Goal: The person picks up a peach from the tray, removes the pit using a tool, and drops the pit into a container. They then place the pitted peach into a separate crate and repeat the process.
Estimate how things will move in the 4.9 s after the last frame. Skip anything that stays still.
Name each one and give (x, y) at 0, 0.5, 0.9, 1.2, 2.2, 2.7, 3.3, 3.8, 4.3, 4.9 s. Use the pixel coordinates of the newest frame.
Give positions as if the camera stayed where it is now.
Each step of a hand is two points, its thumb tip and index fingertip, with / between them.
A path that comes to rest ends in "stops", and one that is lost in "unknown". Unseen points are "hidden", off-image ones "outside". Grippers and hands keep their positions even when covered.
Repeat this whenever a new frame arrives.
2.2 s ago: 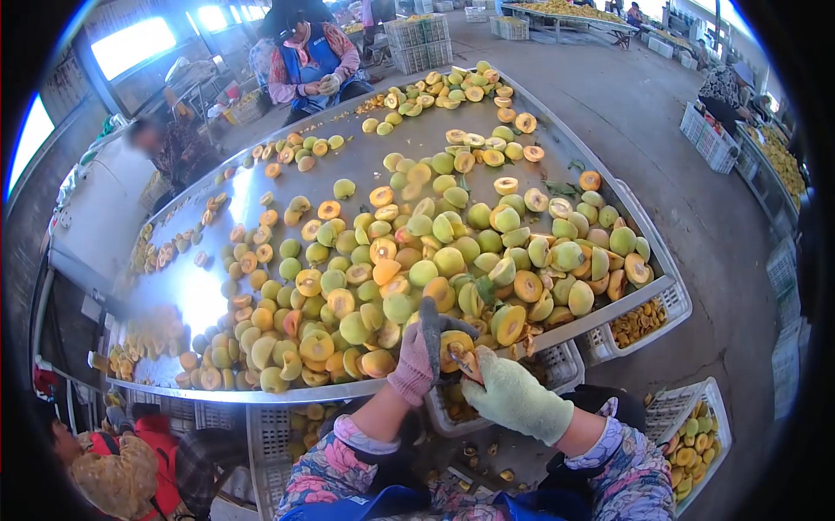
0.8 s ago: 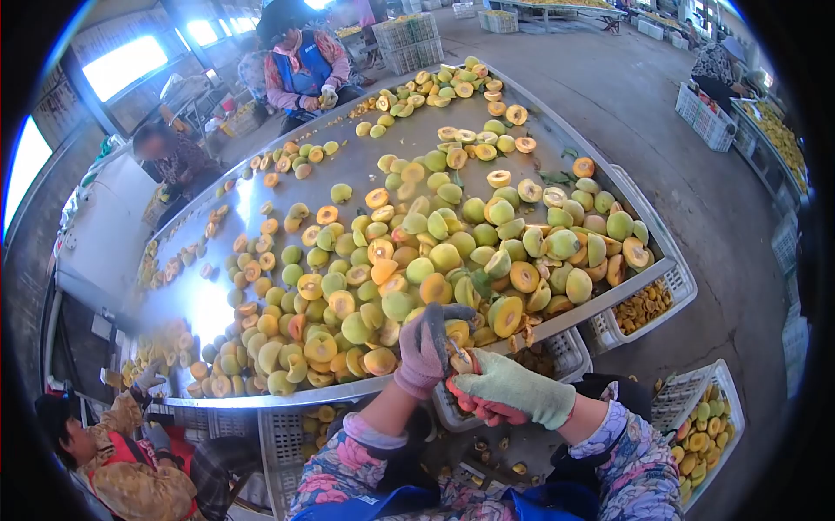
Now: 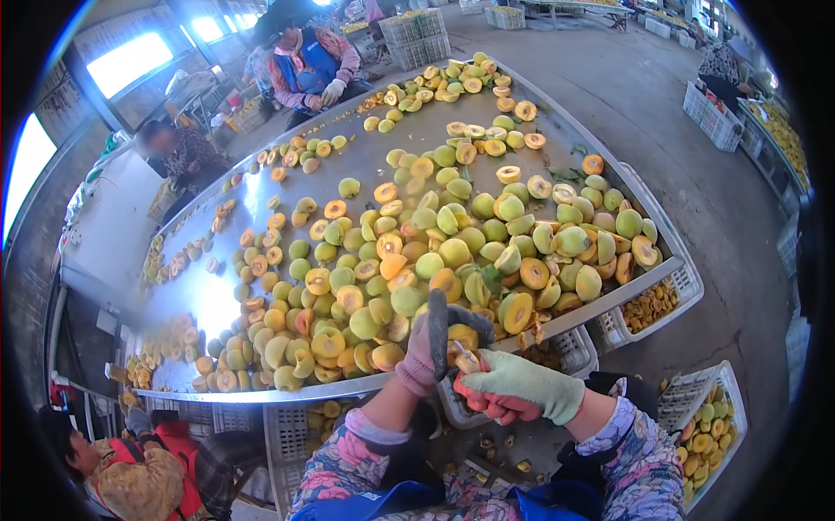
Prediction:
metal pitting tool: (467, 361) (467, 370) (470, 377) (493, 382) (513, 322) (484, 178) (469, 191) (431, 275) (472, 293) (490, 315)
yellow peach half: hidden hidden hidden hidden hidden hidden hidden (426, 291) (445, 310) (442, 311)
left hand: (471, 326)/(480, 326) (472, 329)/(480, 312) (427, 298)/(473, 301) (449, 311)/(461, 304) (412, 351)/(406, 330) (453, 306)/(449, 279) (457, 311)/(450, 283) (410, 286)/(451, 277) (413, 281)/(464, 285) (415, 289)/(456, 279)
right hand: (462, 383)/(468, 387) (462, 387)/(466, 364) (466, 405)/(463, 402) (501, 397)/(511, 382) (508, 348)/(525, 338) (493, 205)/(502, 194) (476, 213)/(479, 187) (423, 309)/(425, 255) (454, 318)/(464, 298) (486, 333)/(498, 308)

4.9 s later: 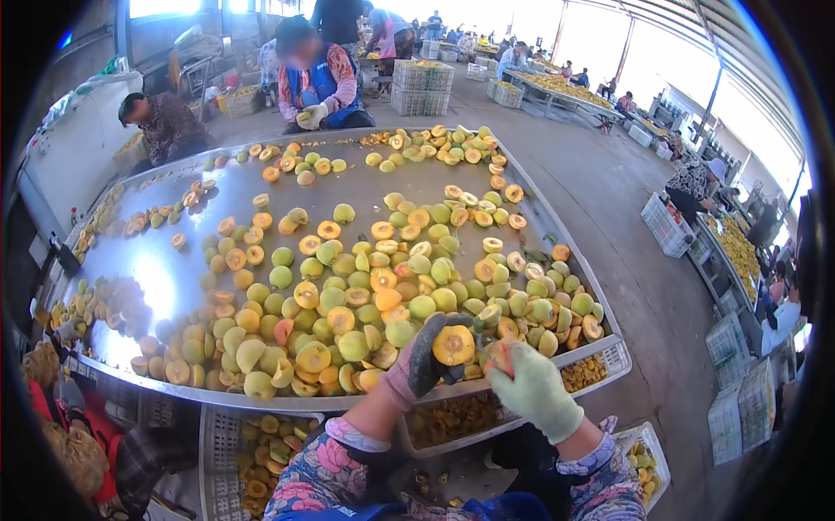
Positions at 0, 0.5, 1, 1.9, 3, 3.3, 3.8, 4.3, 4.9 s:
metal pitting tool: (497, 352) (471, 360) (460, 366) (467, 349) (453, 359) (449, 364) (451, 368) stops
left hand: (437, 323)/(466, 322) (455, 344)/(464, 339) (459, 358)/(454, 337) (428, 313)/(462, 319) (447, 333)/(454, 325) (448, 344)/(447, 322) (435, 323)/(457, 334) (448, 338)/(443, 320) (457, 342)/(460, 329)
right hand: (493, 365)/(503, 348) (471, 373)/(481, 360) (455, 383)/(462, 369) (471, 363)/(480, 354) (445, 381)/(448, 385) (442, 385)/(445, 394) (445, 388)/(449, 398) (439, 389)/(440, 394) (452, 387)/(460, 374)

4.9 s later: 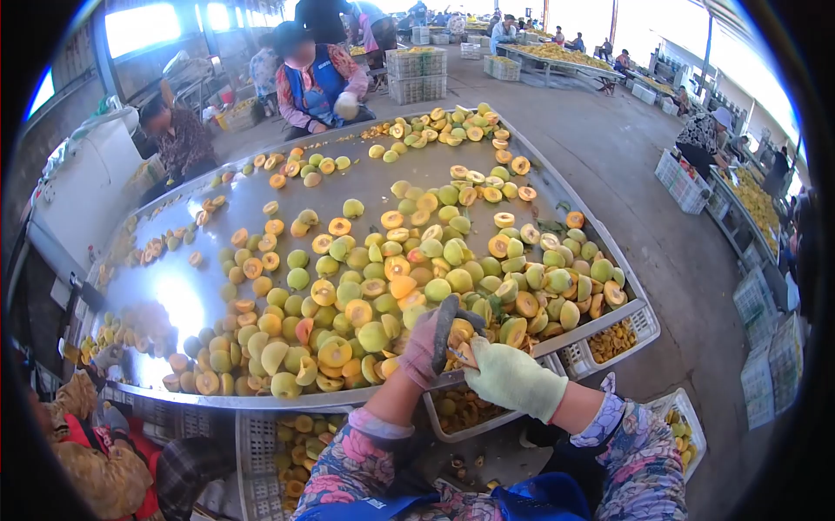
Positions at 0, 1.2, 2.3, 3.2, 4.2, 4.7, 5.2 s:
metal pitting tool: (466, 352) (516, 387) (561, 358) (446, 172) (469, 194) (493, 216) (545, 312)
yellow peach half: (459, 336) (507, 379) hidden hidden hidden hidden hidden
large orange peach half: hidden hidden hidden hidden hidden (487, 234) (487, 322)
left hand: (469, 321)/(472, 308) (503, 382)/(500, 369) (389, 412)/(367, 397) (506, 374)/(504, 350) (513, 393)/(510, 382) (488, 330)/(497, 320) (459, 310)/(489, 302)
right hand: (470, 368)/(478, 354) (519, 398)/(530, 392) (558, 374)/(573, 367) (454, 178)/(453, 172) (463, 209)/(474, 198) (484, 241)/(486, 222) (535, 329)/(531, 316)

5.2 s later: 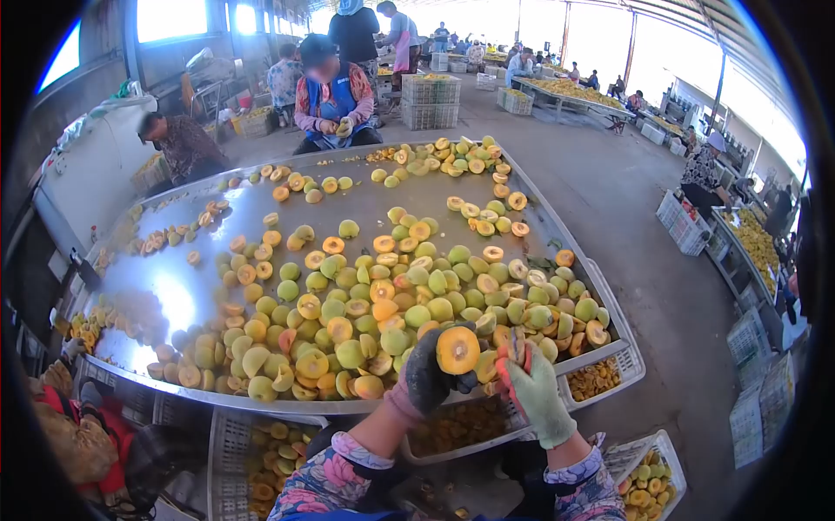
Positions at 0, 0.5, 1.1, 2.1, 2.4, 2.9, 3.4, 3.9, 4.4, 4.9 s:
metal pitting tool: (515, 346) (474, 363) (457, 371) (451, 381) (460, 379) (454, 382) (451, 389) stops
large orange peach half: (457, 350) (455, 349) (446, 359) (447, 367) (451, 366) (448, 370) (450, 375) (446, 379) (455, 373) (453, 373)
left hand: (430, 336)/(461, 331) (471, 366)/(468, 330) (461, 377)/(455, 339) (462, 378)/(461, 351) (465, 366)/(464, 348) (463, 371)/(460, 349) (464, 387)/(468, 359) (459, 395)/(465, 370) (456, 350)/(461, 358) (463, 355)/(468, 357)
right hand: (503, 362)/(502, 349) (471, 371)/(481, 360) (457, 383)/(467, 370) (449, 393)/(456, 380) (451, 392)/(449, 391) (449, 397)/(449, 393) (448, 402)/(454, 390) (445, 410)/(448, 404) (439, 408)/(439, 407) (445, 408)/(450, 399)

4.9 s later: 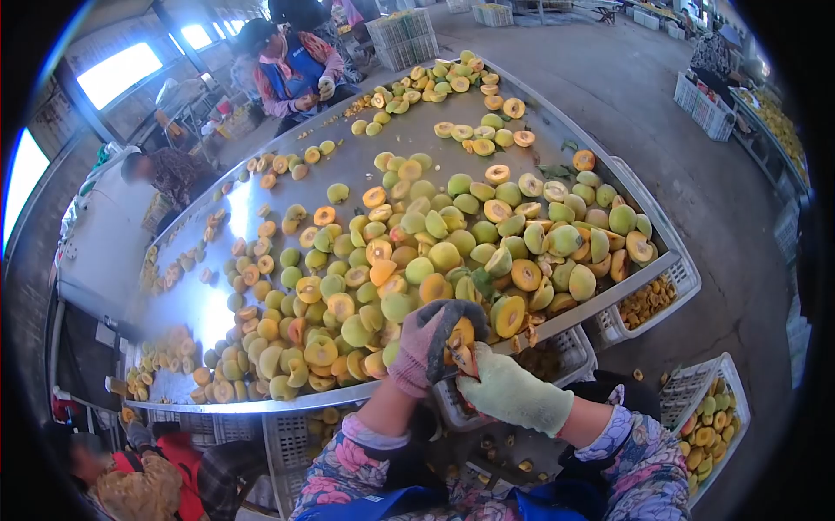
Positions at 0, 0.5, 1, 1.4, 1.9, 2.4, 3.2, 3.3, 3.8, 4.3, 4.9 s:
metal pitting tool: (465, 359) (465, 350) (468, 358) (489, 341) (478, 353) (481, 348) (480, 336) (484, 338) (474, 352) (508, 382) (532, 288)
large orange peach half: (458, 340) (457, 334) (444, 328) (451, 331) (465, 346) (464, 334) (468, 329) (472, 333) (470, 335) (395, 381) hidden
left hand: (465, 316)/(476, 315) (478, 338)/(470, 313) (425, 300)/(445, 293) (477, 346)/(460, 294) (470, 323)/(479, 304) (475, 346)/(463, 294) (453, 311)/(467, 292) (463, 321)/(471, 298) (468, 328)/(463, 304) (383, 357)/(400, 341) (406, 378)/(395, 348)
right hand: (459, 381)/(468, 367) (468, 370)/(479, 354) (455, 381)/(464, 368) (489, 358)/(498, 340) (489, 374)/(496, 356) (472, 378)/(483, 371) (466, 359)/(473, 344) (465, 365)/(473, 342) (482, 349)/(489, 332) (513, 389)/(523, 370) (525, 312)/(545, 300)

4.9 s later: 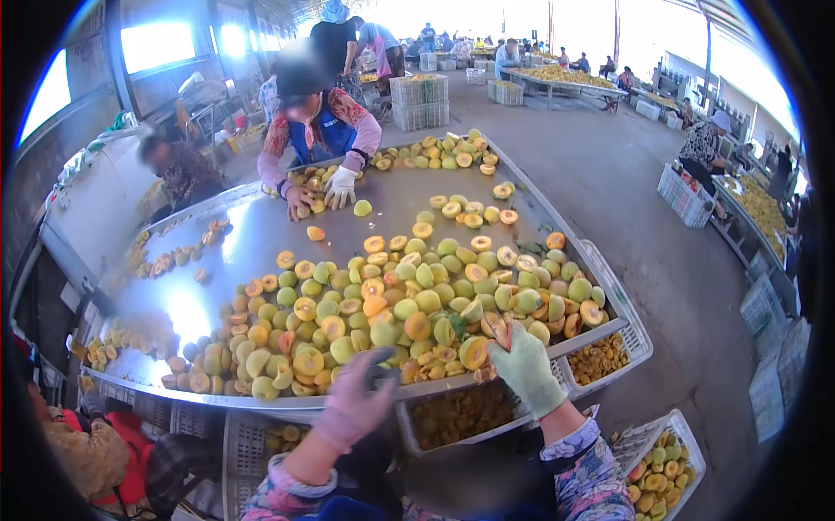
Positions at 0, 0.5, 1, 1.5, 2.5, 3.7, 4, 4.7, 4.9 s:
metal pitting tool: (497, 328) (498, 285) (464, 265) (462, 256) (451, 358) (443, 367) (434, 368) (424, 371) (425, 369)
yellow peach half: hidden hidden hidden hidden (427, 342) (431, 354) (429, 354) (416, 356) (419, 353)
left hand: (394, 379)/(389, 354) (459, 355)/(462, 331) (448, 347)/(448, 325) (445, 349)/(449, 332) (417, 326)/(444, 322) (449, 368)/(440, 338) (447, 359)/(438, 335) (443, 374)/(430, 328) (443, 367)/(426, 322)
right hand: (490, 345)/(506, 339) (489, 303)/(505, 297) (458, 277)/(476, 270) (470, 269)/(472, 263) (448, 372)/(460, 361) (440, 380)/(451, 368) (420, 387)/(429, 389) (416, 385)/(419, 396) (423, 387)/(419, 397)

